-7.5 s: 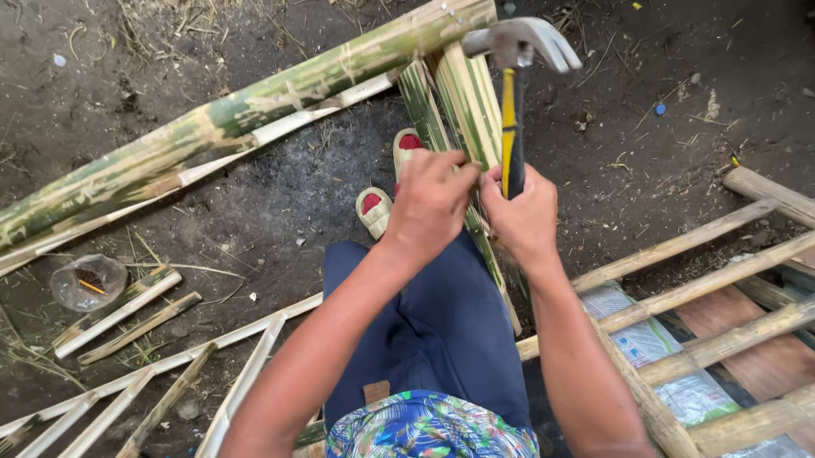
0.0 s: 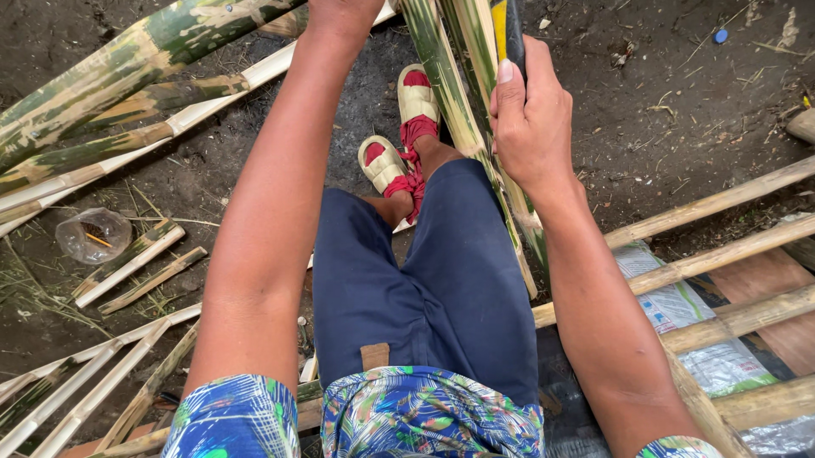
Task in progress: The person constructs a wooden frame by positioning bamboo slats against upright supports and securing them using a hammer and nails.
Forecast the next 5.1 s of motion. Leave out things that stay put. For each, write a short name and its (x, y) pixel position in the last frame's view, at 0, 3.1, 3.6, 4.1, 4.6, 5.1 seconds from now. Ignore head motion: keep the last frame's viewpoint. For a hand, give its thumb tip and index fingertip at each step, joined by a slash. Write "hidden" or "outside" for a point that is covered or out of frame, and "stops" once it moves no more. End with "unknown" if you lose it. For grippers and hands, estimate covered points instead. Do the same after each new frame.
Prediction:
claw hammer with yellow and black handle: (507, 28) (493, 40) outside outside (31, 236) (158, 201)
right hand: (510, 64)/(503, 49) (465, 83)/(477, 87) (464, 67)/(480, 67) outside/(255, 12) (52, 252)/(71, 245) (162, 216)/(174, 212)

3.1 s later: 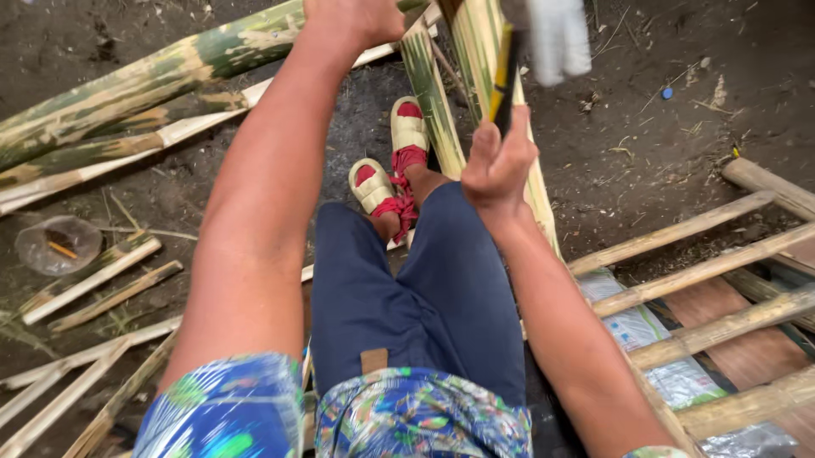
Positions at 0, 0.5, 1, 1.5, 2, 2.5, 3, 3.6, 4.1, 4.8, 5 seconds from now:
claw hammer with yellow and black handle: (507, 74) (482, 24) outside (27, 229) (150, 205) (100, 224) (80, 213) outside outside hidden outside
small bunch of nails: hidden hidden hidden hidden hidden (79, 235) (2, 263) outside outside hidden hidden
right hand: (483, 107)/(490, 111) (483, 93)/(494, 95) outside/(331, 32) (52, 246)/(73, 239) (153, 220)/(168, 217) (104, 245)/(117, 241) (85, 239)/(101, 237) outside outside unknown

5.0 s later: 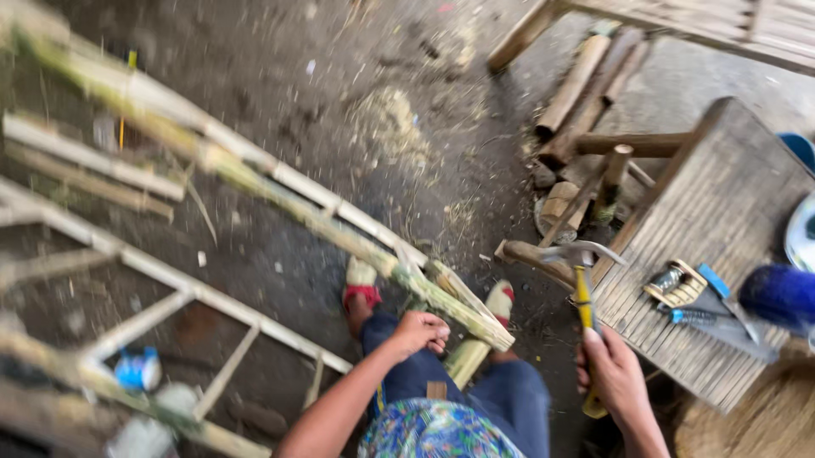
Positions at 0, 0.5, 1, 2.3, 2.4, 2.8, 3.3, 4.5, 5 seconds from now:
claw hammer with yellow and black handle: (586, 308) (526, 317) (514, 291) (499, 271) (500, 228) (522, 198) (501, 289) (493, 276) (480, 244)
left hand: (445, 330)/(446, 331) (440, 316)/(442, 310) (477, 306)/(478, 307) (473, 314)/(476, 311) (449, 310)/(455, 307) (440, 318)/(440, 307) (436, 301)/(440, 296) (475, 313)/(479, 309) (477, 316)/(482, 312)
right hand: (590, 337)/(582, 341) (544, 331)/(553, 343) (536, 300)/(550, 308) (516, 272)/(532, 280) (515, 255)/(525, 266) (519, 244)/(526, 260) (519, 287)/(535, 292) (519, 278)/(536, 282) (504, 263)/(518, 268)

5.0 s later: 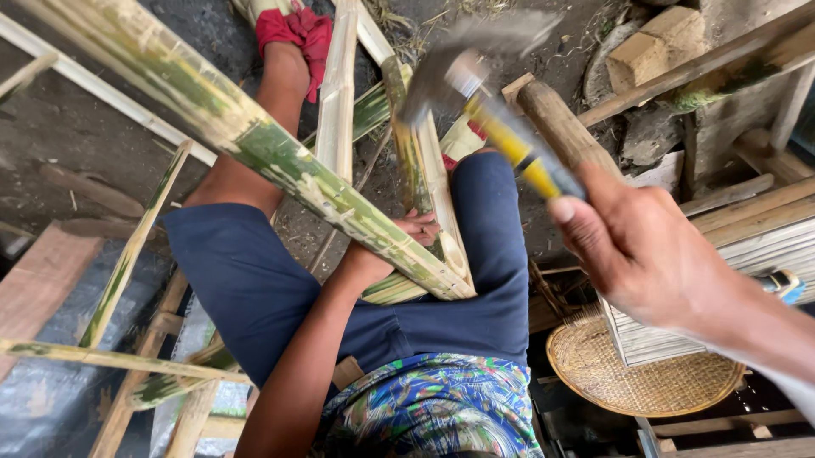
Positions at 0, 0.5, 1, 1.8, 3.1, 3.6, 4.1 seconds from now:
claw hammer with yellow and black handle: (512, 140) (485, 226) (627, 84) (474, 243) outside hidden hidden
left hand: (430, 238)/(440, 231) (429, 239)/(437, 229) (431, 174)/(440, 191) (431, 167)/(435, 183) outside outside outside
right hand: (542, 223)/(561, 239) (534, 241)/(554, 265) (593, 203)/(584, 229) (528, 257)/(543, 255) outside unknown

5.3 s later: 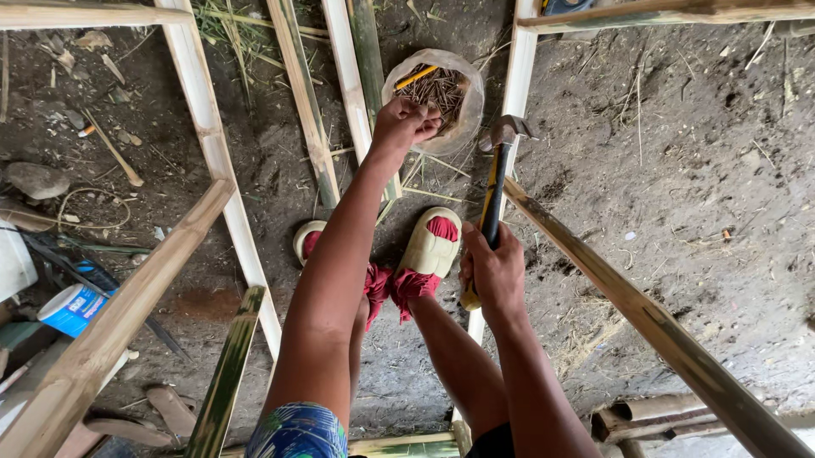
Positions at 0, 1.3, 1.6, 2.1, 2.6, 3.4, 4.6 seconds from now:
claw hammer with yellow and black handle: (492, 201) (489, 192) (493, 186) (489, 188) (487, 188) (492, 188) (464, 206)
small bunch of nails: (425, 114) (427, 104) (434, 92) (438, 98) (420, 88) hidden hidden
left hand: (425, 110)/(426, 112) (436, 104)/(439, 107) (427, 110)/(430, 104) (439, 102)/(430, 105) (417, 88)/(416, 101) (450, 83)/(443, 90) (368, 132)/(354, 140)
right hand: (466, 228)/(471, 240) (463, 216)/(467, 227) (465, 215)/(470, 228) (463, 217)/(471, 234) (462, 219)/(467, 233) (466, 220)/(472, 233) (439, 237)/(446, 252)

